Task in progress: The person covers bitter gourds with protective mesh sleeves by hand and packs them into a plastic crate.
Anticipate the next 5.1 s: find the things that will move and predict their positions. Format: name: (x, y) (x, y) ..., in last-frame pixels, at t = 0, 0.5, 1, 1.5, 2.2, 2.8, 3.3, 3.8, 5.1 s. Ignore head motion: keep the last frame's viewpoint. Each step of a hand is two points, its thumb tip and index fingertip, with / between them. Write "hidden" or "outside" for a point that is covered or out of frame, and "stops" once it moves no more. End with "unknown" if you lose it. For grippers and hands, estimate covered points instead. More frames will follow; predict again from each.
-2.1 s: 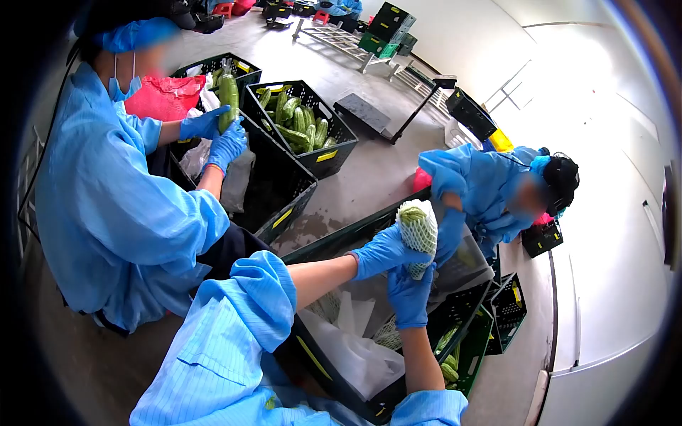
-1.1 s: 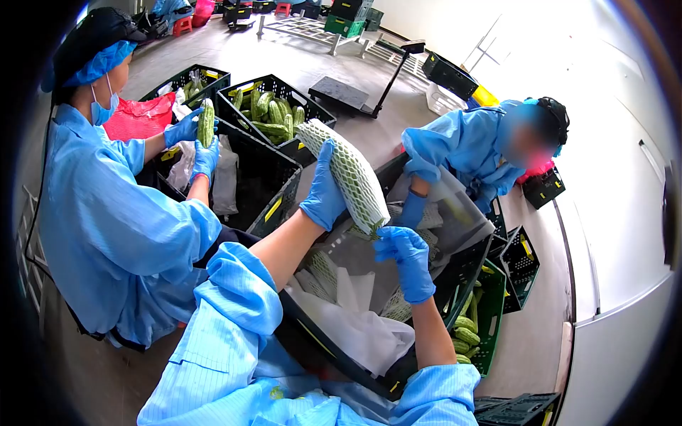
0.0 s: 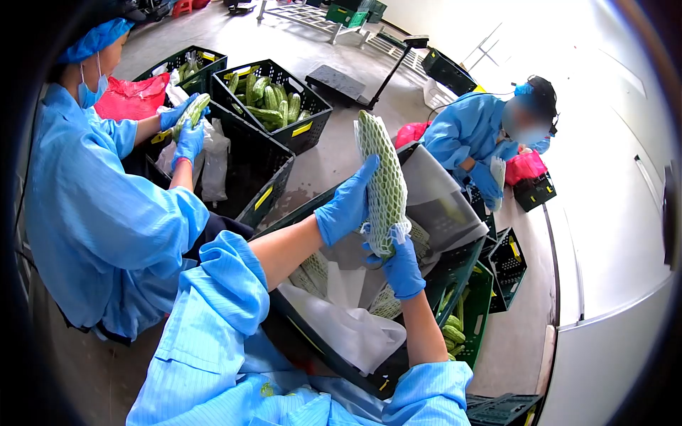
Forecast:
ridged green bitter gourd: (384, 186) (367, 189) (355, 199) (371, 207) (363, 185) (338, 203) (367, 194) (410, 209) (326, 192)
white foam mesh sleeve: (384, 184) (366, 185) (330, 155) (288, 133) (317, 124) (336, 117) (391, 131) (412, 149) (337, 126)
left hand: (371, 158)/(395, 169) (337, 139)/(361, 145) (284, 120)/(308, 112) (238, 119)/(261, 102) (320, 121)/(335, 124) (324, 115)/(342, 120) (368, 232)/(372, 229) (396, 299)/(388, 286) (323, 120)/(332, 128)
right hand: (397, 228)/(379, 219) (376, 230)/(371, 226) (389, 231)/(371, 234) (405, 226)/(377, 228) (383, 233)/(393, 213) (347, 270)/(346, 240) (361, 249)/(379, 224) (455, 307)/(449, 240) (478, 320)/(477, 311)

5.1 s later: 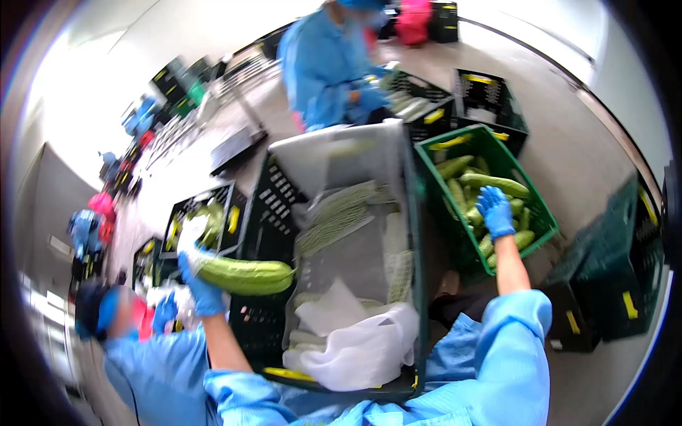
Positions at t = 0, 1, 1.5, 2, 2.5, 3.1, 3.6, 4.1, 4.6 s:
ridged green bitter gourd: (241, 275) (214, 305) (221, 271) (237, 284) (230, 278) (232, 274) (224, 272) (237, 235) (230, 264)
white foam mesh sleeve: (194, 240) (154, 252) (175, 244) (179, 260) (183, 263) (187, 252) (177, 250) (208, 227) (204, 252)
left hand: (182, 253)/(196, 242) (160, 276)/(169, 254) (169, 255)/(179, 236) (176, 270)/(176, 257) (174, 274)/(176, 258) (177, 262)/(184, 245) (177, 264)/(201, 240) (240, 248)/(262, 230) (176, 264)/(199, 237)
right hand: (497, 191)/(489, 184) (237, 317)/(244, 321) (246, 290)/(254, 281) (257, 276)/(259, 303) (259, 268)/(261, 300) (255, 304)/(261, 282) (261, 307)/(242, 258) (261, 267)/(268, 210) (260, 293)/(247, 242)

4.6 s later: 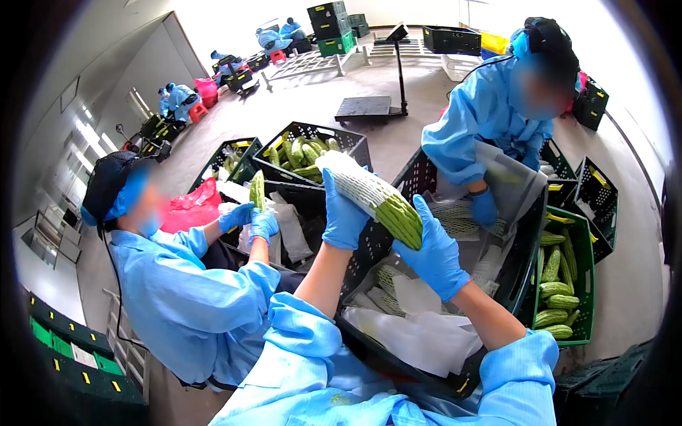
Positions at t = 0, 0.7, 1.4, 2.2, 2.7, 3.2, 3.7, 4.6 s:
ridged green bitter gourd: (384, 204) (419, 182) (372, 199) (386, 192) (370, 205) (390, 204) (382, 197) (382, 184)
white foam mesh sleeve: (355, 179) (407, 169) (351, 180) (375, 180) (354, 180) (377, 185) (366, 183) (377, 181)
left hand: (322, 172)/(356, 163) (422, 198)/(433, 193) (310, 177)/(329, 158) (374, 177)/(380, 176) (334, 175)/(351, 168) (368, 183)/(391, 175) (367, 180)/(388, 179) (408, 202)/(410, 193)
right hand: (398, 245)/(422, 196) (419, 219)/(447, 186) (392, 244)/(412, 211) (399, 235)/(425, 194) (376, 262)/(399, 210) (386, 251)/(412, 197) (402, 243)/(426, 194) (412, 233)/(430, 221)

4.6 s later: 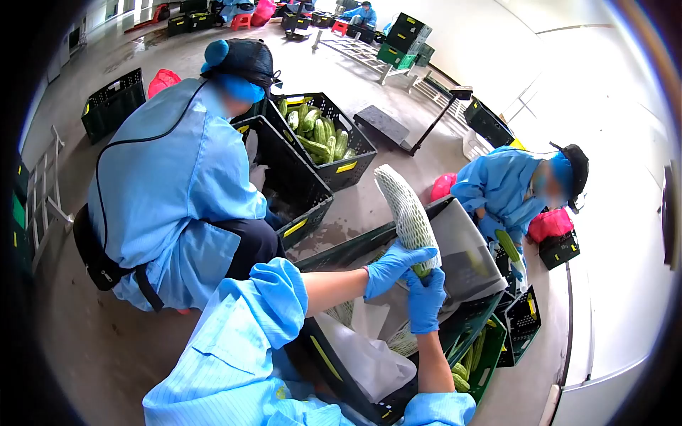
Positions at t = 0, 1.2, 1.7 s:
ridged green bitter gourd: (410, 218) (479, 257) (491, 284)
white foam mesh sleeve: (408, 213) (485, 254) (498, 282)
left hand: (433, 250)/(430, 241) (432, 286)/(453, 241) (381, 326)/(388, 308)
right hand: (407, 272)/(423, 270) (458, 263)/(458, 253) (494, 277)/(491, 273)

